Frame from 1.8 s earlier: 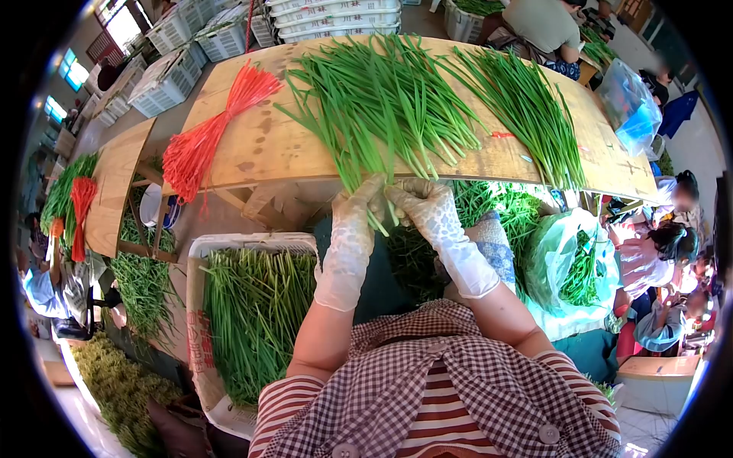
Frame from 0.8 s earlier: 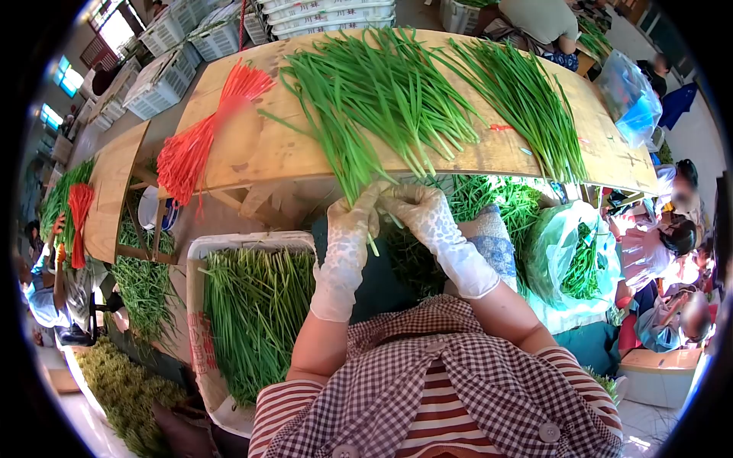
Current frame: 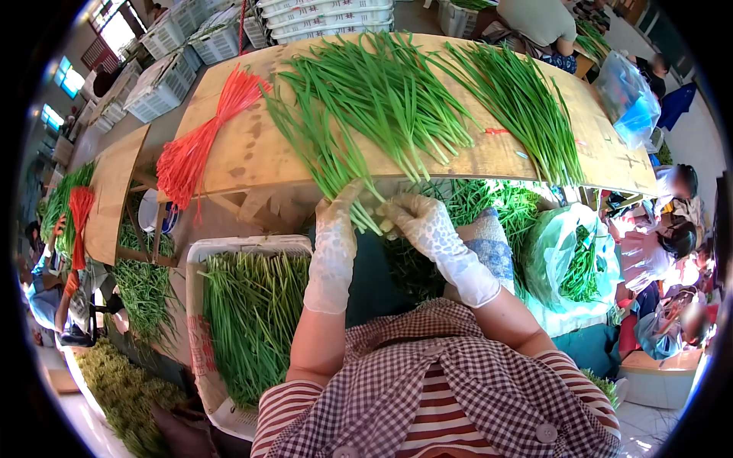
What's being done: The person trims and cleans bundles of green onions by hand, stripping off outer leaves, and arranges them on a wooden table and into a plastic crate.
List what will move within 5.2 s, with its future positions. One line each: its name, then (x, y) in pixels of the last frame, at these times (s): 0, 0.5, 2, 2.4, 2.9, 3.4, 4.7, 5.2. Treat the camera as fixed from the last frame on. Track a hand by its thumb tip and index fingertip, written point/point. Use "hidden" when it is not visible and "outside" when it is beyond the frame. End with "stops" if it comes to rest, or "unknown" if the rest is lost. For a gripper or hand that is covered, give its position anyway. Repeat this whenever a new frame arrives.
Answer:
bunch of green onions: (326, 155) (336, 161) (349, 153) (365, 149) (338, 145) (359, 140) (343, 149) (317, 149)
left hand: (357, 183)/(359, 183) (371, 188)/(370, 187) (376, 173)/(379, 173) (392, 170)/(395, 171) (359, 167)/(365, 168) (388, 176)/(388, 173) (382, 198)/(389, 191) (382, 204)/(387, 195)
right hand: (389, 205)/(387, 208) (391, 202)/(386, 204) (418, 160)/(434, 158) (413, 200)/(421, 194) (442, 246)/(449, 242) (409, 191)/(417, 181) (420, 126)/(428, 82) (322, 88)/(322, 86)

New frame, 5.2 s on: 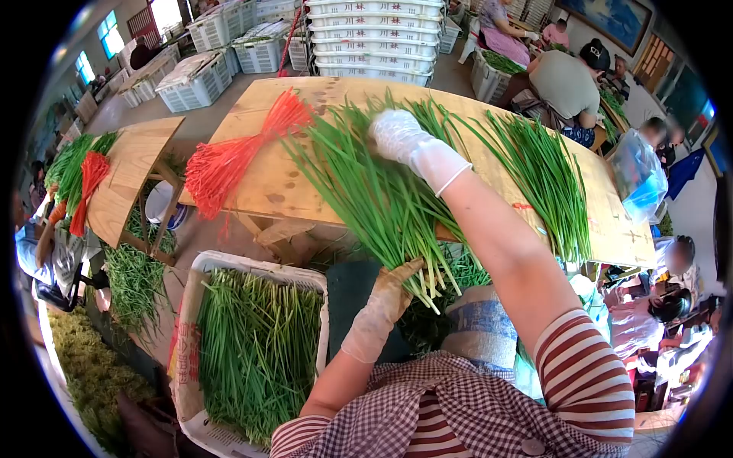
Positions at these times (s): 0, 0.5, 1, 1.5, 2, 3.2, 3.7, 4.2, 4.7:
bunch of green onions: (372, 200) (384, 194) (435, 146) (510, 103) (503, 94) (542, 176) stops
left hand: (417, 262)/(421, 254) (417, 250)/(424, 246) (502, 250)/(487, 215) (510, 207)/(499, 166) (512, 177)/(496, 154) (398, 373)/(381, 342) (265, 384)/(255, 380) (255, 351)/(246, 350) (281, 338)/(273, 332)
right hand: (377, 137)/(376, 135) (500, 161)/(503, 156) (509, 232)/(511, 177) (502, 170)/(501, 130) (482, 191)/(520, 114) (562, 198)/(565, 187) (310, 345)/(305, 315) (271, 339)/(281, 328) (283, 321)/(282, 314)

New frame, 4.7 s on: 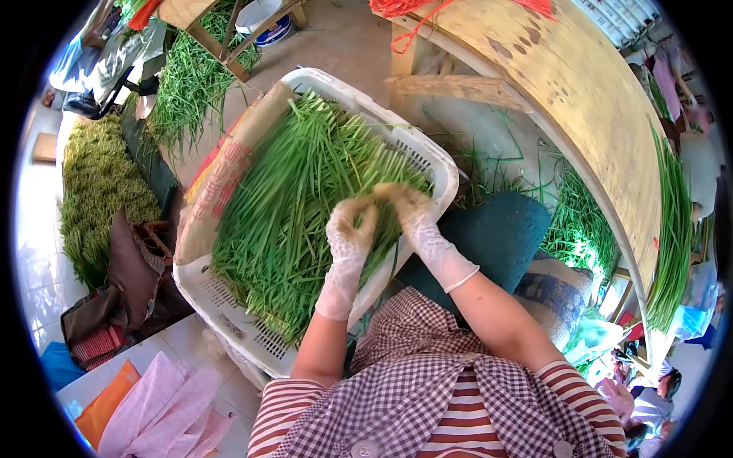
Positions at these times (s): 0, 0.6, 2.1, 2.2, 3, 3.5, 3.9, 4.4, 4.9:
bunch of green onions: hidden hidden (370, 192) (381, 216) (388, 222) (374, 226) (381, 242) (671, 239) (663, 209)
left hand: (375, 213)/(368, 202) (390, 195)/(365, 168) (379, 208)/(371, 180) (389, 213)/(380, 184) (387, 198)/(350, 177) (417, 193)/(413, 176) (420, 258)/(391, 185) (337, 244)/(328, 231) (546, 269)/(543, 253)
right hand: (388, 193)/(385, 183) (410, 180)/(408, 171) (417, 171)/(415, 159) (417, 172)/(406, 161) (383, 212)/(388, 186) (380, 210)/(376, 190) (390, 223)/(389, 197) (694, 230)/(712, 202) (633, 264)/(647, 267)

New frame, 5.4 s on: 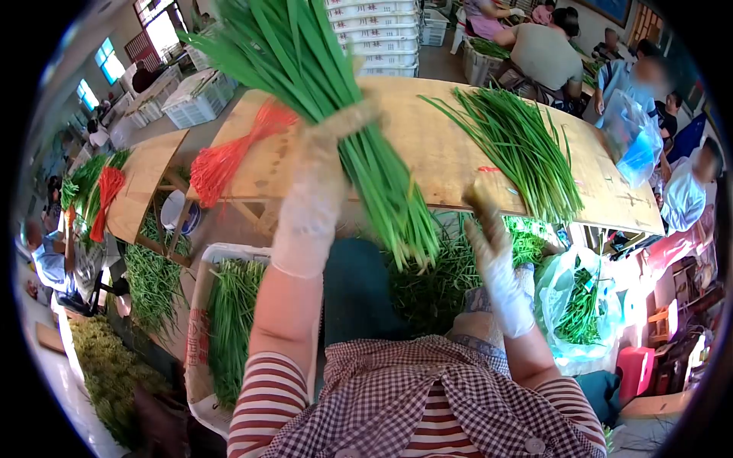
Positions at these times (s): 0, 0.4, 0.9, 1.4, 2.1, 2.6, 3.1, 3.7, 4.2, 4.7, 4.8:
bunch of green onions: (338, 120) (373, 134) (386, 201) (386, 210) (388, 212) (373, 197) (367, 205) (362, 210) (364, 206) (367, 197) (366, 198)
left hand: (374, 109)/(361, 79) (389, 122)/(385, 116) (417, 280)/(416, 262) (410, 289)/(409, 275) (406, 288)/(402, 276) (398, 263)/(395, 248) (390, 276)/(390, 256) (385, 279)/(388, 257) (388, 270)/(387, 251) (403, 261)/(396, 247) (405, 259)/(398, 245)
right hand: (459, 230)/(475, 190) (399, 254)/(408, 206) (401, 304)/(413, 267) (380, 87)/(384, 78) outside (493, 263)/(488, 251) (405, 175)/(408, 168) (395, 179)/(392, 173) (585, 208)/(575, 193) (400, 240)/(414, 237) (396, 238)/(405, 236)

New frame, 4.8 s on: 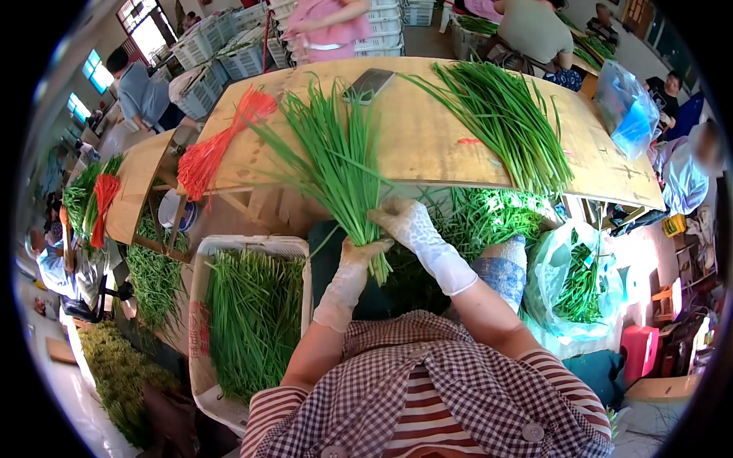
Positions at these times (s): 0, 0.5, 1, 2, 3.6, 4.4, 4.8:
bunch of green onions: (341, 177) (352, 188) (224, 219) (287, 214) hidden (413, 195) (396, 190)
smartphone: (368, 86) (368, 86) (368, 86) hidden hidden (624, 167) (599, 163)
left hand: (384, 237)/(378, 223) (393, 263)/(394, 246) (215, 208)/(208, 187) (275, 202)/(283, 199) (592, 301)/(600, 287) (412, 191)/(405, 165) (390, 185)/(382, 156)
right hand: (372, 216)/(384, 213) (370, 248)/(386, 224) (399, 183)/(381, 138) (381, 59)/(375, 26) (562, 416)/(573, 398) (615, 156)/(627, 148) (589, 143)/(603, 150)

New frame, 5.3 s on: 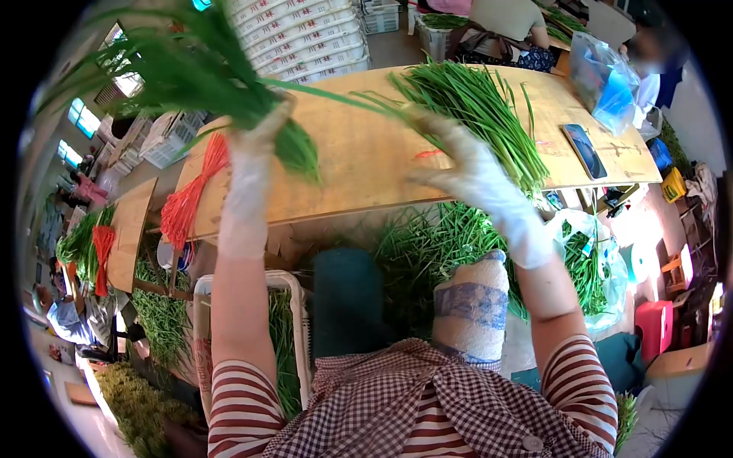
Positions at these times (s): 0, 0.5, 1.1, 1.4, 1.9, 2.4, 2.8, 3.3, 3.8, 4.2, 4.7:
bunch of green onions: (235, 92) (270, 223) (287, 280) (300, 276) (298, 276) (304, 280) (300, 278) (292, 279) (305, 280) (317, 280) (298, 267)
left hand: (285, 99)/(272, 87) (262, 228)/(278, 208) (235, 254)/(247, 260) (253, 254)/(268, 255) (234, 264)/(241, 240) (241, 263)/(260, 259) (237, 266)/(251, 242) (229, 263)/(243, 248) (240, 260)/(259, 248) (266, 250)/(280, 243) (245, 251)/(258, 241)
right hand: (410, 177)/(418, 114) (342, 247)/(330, 199) (418, 270)/(415, 260) (373, 292)/(380, 275) (382, 288)/(381, 276) (387, 269)/(384, 256) (412, 268)/(413, 256) (457, 251)/(465, 247) (402, 262)/(398, 250) (384, 268)/(380, 262) (386, 292)/(386, 283)

